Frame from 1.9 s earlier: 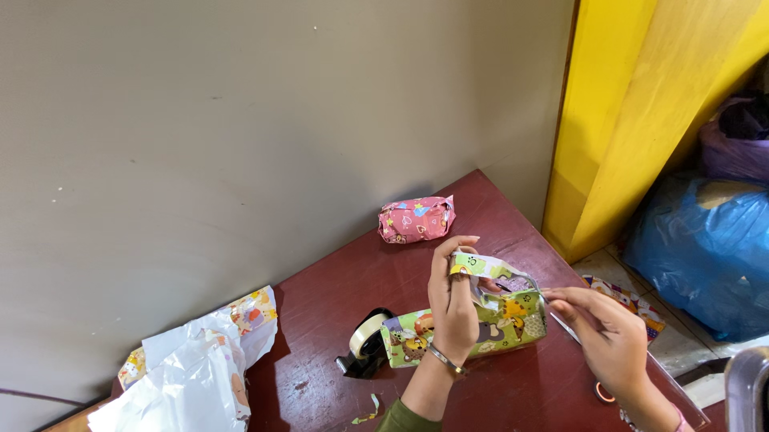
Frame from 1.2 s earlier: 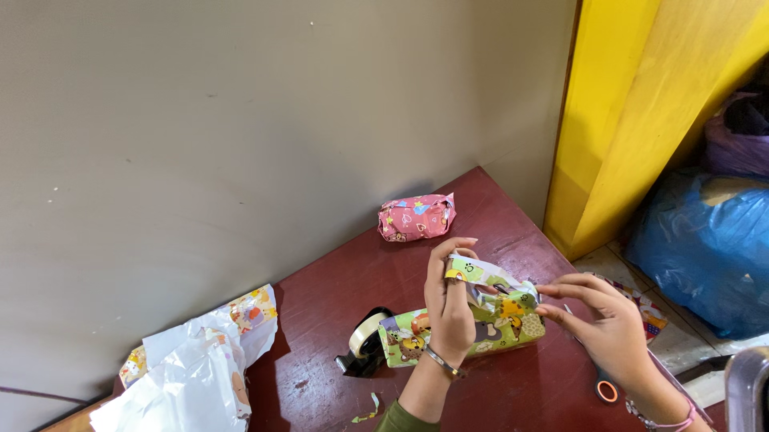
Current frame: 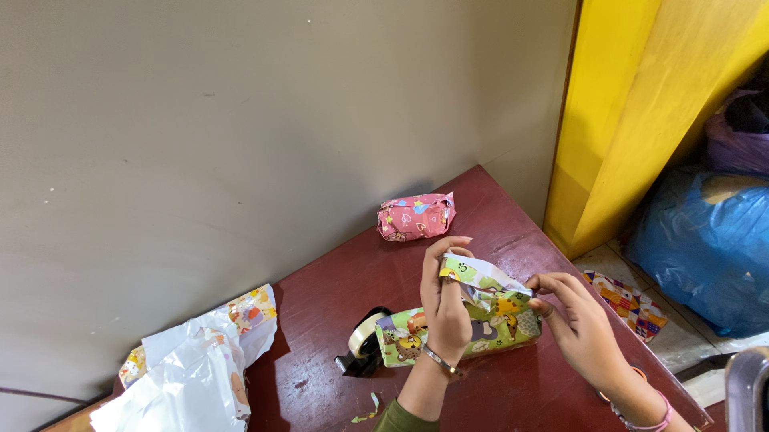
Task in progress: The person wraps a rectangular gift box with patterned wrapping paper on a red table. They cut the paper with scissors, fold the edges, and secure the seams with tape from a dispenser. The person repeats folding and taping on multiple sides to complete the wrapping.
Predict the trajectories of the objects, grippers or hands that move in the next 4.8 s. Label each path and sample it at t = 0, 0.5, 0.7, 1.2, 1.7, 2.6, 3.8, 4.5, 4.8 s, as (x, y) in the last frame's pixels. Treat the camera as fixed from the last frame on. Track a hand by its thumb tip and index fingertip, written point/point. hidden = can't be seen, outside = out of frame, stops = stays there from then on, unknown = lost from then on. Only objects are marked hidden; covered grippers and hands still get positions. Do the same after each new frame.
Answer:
gift box wrapped in green animal-print paper: (469, 329) (470, 329) (465, 331) (464, 330) (471, 337) (474, 372) (472, 343) (462, 308) (454, 301)
strip of green wrapping paper: (485, 272) (489, 277) (479, 276) (483, 283) (516, 285) (466, 284) (507, 252) (488, 247) (483, 241)
left hand: (451, 270)/(462, 243) (455, 272)/(465, 247) (442, 271)/(454, 247) (440, 274)/(451, 251) (456, 293)/(465, 257) (426, 335)/(421, 298) (398, 377)/(371, 329) (403, 334)/(400, 306) (398, 323)/(397, 299)
right hand: (532, 302)/(531, 287) (536, 300)/(537, 288) (532, 310)/(533, 287) (537, 313)/(540, 283) (577, 302)/(575, 272) (533, 282)/(527, 270) (549, 234)/(548, 238) (542, 252)/(549, 255) (534, 247)/(542, 251)

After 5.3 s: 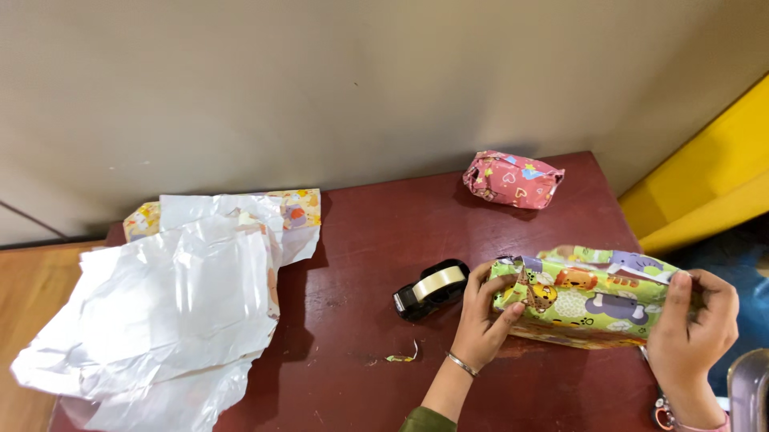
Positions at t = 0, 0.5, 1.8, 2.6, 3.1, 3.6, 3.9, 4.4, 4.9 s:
gift box wrapped in green animal-print paper: (583, 307) (587, 305) (573, 317) (568, 315) (561, 312) (561, 311) (561, 311) (565, 290) (545, 262)
strip of green wrapping paper: (607, 257) (605, 258) (603, 273) (594, 263) (594, 262) (590, 262) (588, 262) (599, 217) (568, 164)
black tape dispenser: (431, 289) (431, 289) (431, 289) (431, 289) (431, 289) (447, 299) (449, 302) (439, 298) (437, 291)
left hand: (523, 306)/(513, 277) (530, 304)/(519, 276) (516, 312)/(508, 287) (490, 318)/(476, 279) (397, 296)/(394, 311) (402, 296)/(396, 306) (411, 289)/(405, 299) (396, 293)/(395, 300) (393, 289)/(393, 300)
right hand: (680, 284)/(684, 289) (677, 284)/(674, 283) (656, 293)/(661, 299) (644, 271)/(655, 273) (639, 274)/(649, 278) (638, 276)/(650, 278) (637, 274)/(649, 276) (635, 228)/(643, 229) (606, 169)/(612, 171)

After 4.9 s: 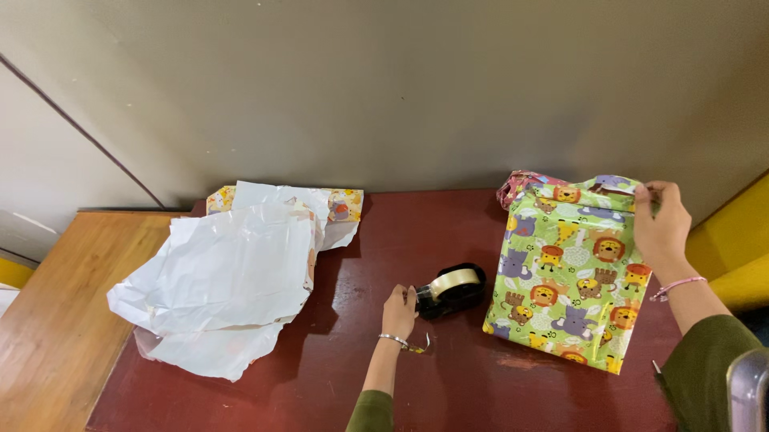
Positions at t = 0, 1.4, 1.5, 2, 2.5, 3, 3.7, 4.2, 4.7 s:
strip of green wrapping paper: (598, 182) (604, 198) stops
black tape dispenser: (451, 290) (448, 289) (448, 289) (449, 290) (461, 281) (474, 285) (466, 274) (465, 271) (453, 264)
left hand: (413, 287)/(413, 298) (443, 322)/(450, 328) (444, 322)/(451, 328) (459, 345)/(427, 320) (461, 325)/(429, 291) (466, 332)/(469, 281) (484, 314)/(460, 268) (485, 312)/(458, 265) (471, 306)/(447, 259)
right hand: (639, 190)/(647, 193) (456, 317)/(447, 323) (448, 315)/(445, 328) (458, 314)/(458, 327) (473, 309)/(474, 320) (475, 312)/(476, 321) (486, 329)/(490, 340) (483, 327)/(486, 341) (469, 321)/(469, 333)

